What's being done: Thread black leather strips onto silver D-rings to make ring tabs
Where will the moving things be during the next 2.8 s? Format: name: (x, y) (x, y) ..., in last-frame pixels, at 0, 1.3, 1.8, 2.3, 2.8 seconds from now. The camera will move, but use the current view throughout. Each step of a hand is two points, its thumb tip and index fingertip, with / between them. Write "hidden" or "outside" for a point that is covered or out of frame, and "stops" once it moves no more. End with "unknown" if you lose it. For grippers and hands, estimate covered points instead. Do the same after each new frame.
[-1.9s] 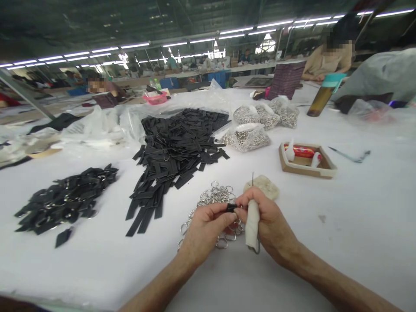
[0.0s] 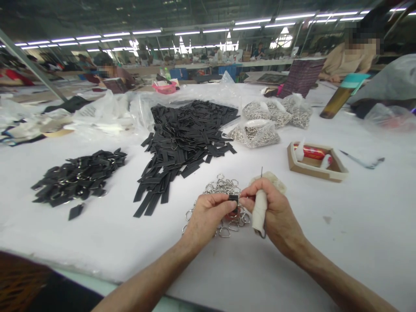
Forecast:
white-handled awl: (260, 210) (300, 178) (328, 173) (296, 190) (293, 191)
left hand: (237, 203)/(239, 208) (232, 198)/(234, 207) (231, 200)/(232, 208) (234, 203)/(234, 213) (236, 207)/(235, 216)
right hand: (243, 198)/(249, 198) (278, 180)/(282, 187) (286, 173)/(294, 185) (263, 188)/(269, 197) (258, 190)/(264, 200)

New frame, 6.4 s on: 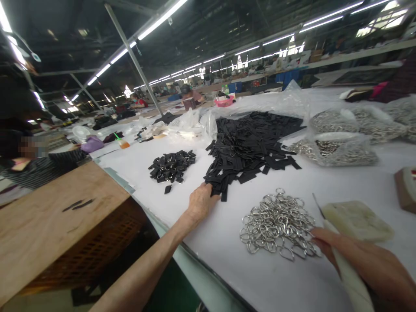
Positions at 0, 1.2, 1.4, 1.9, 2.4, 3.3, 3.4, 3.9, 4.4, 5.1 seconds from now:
white-handled awl: hidden (274, 257) (284, 253) (312, 231) (313, 234) (293, 257) (295, 255) (283, 254) (298, 257) (303, 229)
black leather strip: hidden (221, 208) (218, 209) (272, 229) (277, 234) (268, 232) (267, 229) (259, 214) (264, 219) (272, 221)
silver D-ring: hidden hidden hidden (287, 214) (286, 216) (267, 219) (266, 222) (259, 215) (266, 221) hidden
left hand: (218, 197)/(217, 196) (221, 212)/(219, 212) (221, 211)/(221, 213) (276, 229)/(273, 225) (284, 239)/(280, 228) (272, 234)/(272, 210) (271, 231)/(271, 211) (266, 222)/(267, 212) (273, 220)/(269, 222) (278, 228)/(289, 231)

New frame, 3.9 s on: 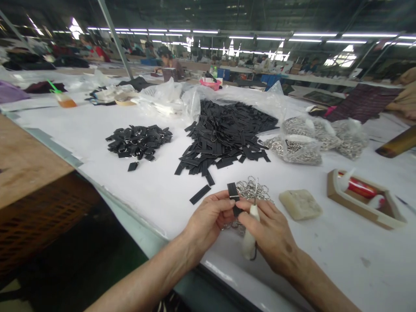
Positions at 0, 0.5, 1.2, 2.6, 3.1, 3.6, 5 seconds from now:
white-handled awl: (251, 231) (263, 232) (270, 210) (275, 208) (274, 209) (273, 209) hidden
black leather strip: (234, 197) (238, 201) (245, 203) (247, 205) (248, 205) (247, 203) (247, 194)
left hand: (240, 203)/(242, 195) (246, 202)/(241, 204) (250, 209)/(258, 212) (253, 210)/(258, 214) (257, 211)/(258, 213) (255, 208)/(256, 212) (254, 194)/(252, 198)
right hand: (248, 216)/(239, 223) (250, 215)/(244, 211) (251, 206)/(259, 198) (256, 207)/(263, 203) stops

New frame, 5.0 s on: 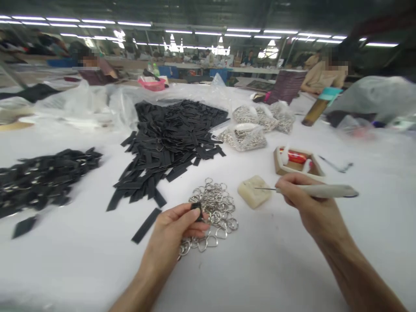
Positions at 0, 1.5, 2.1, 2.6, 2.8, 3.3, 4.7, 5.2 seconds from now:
white-handled awl: hidden (314, 186) (284, 204) (279, 204) (277, 205) (301, 195) hidden (255, 245)
black leather strip: (197, 211) (216, 212) (223, 219) (226, 221) (226, 223) (223, 227) (81, 210) hidden
left hand: (204, 208)/(205, 212) (220, 213)/(224, 218) (228, 222)/(234, 224) (230, 226)/(237, 229) (231, 227)/(236, 232) (229, 226)/(232, 238) (88, 207)/(84, 205) (147, 231)/(149, 226)

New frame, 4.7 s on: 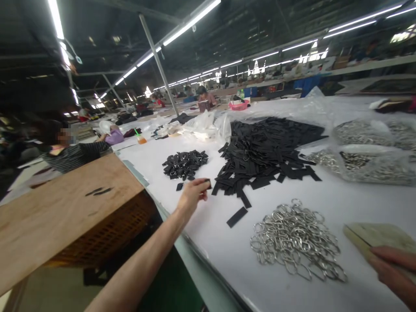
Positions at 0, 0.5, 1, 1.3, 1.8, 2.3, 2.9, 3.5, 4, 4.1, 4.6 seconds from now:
white-handled awl: hidden (397, 303) (334, 305) (306, 290) (351, 282) (350, 283) (342, 295) (339, 303) (369, 302) (373, 295) (368, 275)
black leather strip: (237, 217) (239, 214) (241, 206) (254, 219) (279, 239) (305, 251) (305, 253) (299, 243) (301, 240) (305, 241) (307, 243)
silver D-ring: hidden hidden hidden hidden (309, 240) (319, 242) (305, 242) (299, 238) (309, 249) (313, 247) hidden
left hand: (212, 183)/(209, 181) (241, 215)/(240, 213) (237, 209)/(242, 214) (259, 217)/(260, 218) (287, 239)/(287, 234) (306, 257)/(310, 239) (309, 255)/(303, 231) (306, 250)/(303, 234) (308, 242)/(301, 241) (308, 241)/(309, 247) (321, 253)/(323, 251)

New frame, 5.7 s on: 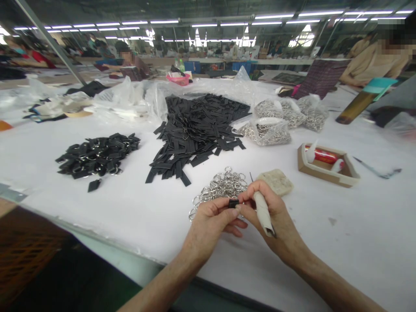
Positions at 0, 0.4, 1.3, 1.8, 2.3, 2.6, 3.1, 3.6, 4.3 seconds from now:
white-handled awl: (263, 211) (260, 211) (257, 210) (318, 182) (332, 173) (316, 174) (334, 174) (310, 187) (298, 190)
black leather strip: (233, 204) (232, 203) (231, 202) (229, 203) (239, 195) (237, 197) (237, 199) (241, 200) (242, 206)
left hand: (242, 210)/(249, 208) (239, 208)/(243, 211) (239, 207)/(238, 211) (236, 199)/(233, 204) (246, 197)/(243, 200) (246, 199)/(244, 203) (244, 199)/(245, 205) (246, 202)/(251, 206) (248, 207)/(252, 215)
right hand: (241, 204)/(247, 201) (240, 202)/(245, 202) (239, 202)/(242, 201) (287, 172)/(280, 181) (297, 173)/(297, 180) (290, 178)/(290, 184) (294, 174)/(297, 181) (271, 185)/(276, 195) (262, 192)/(268, 202)

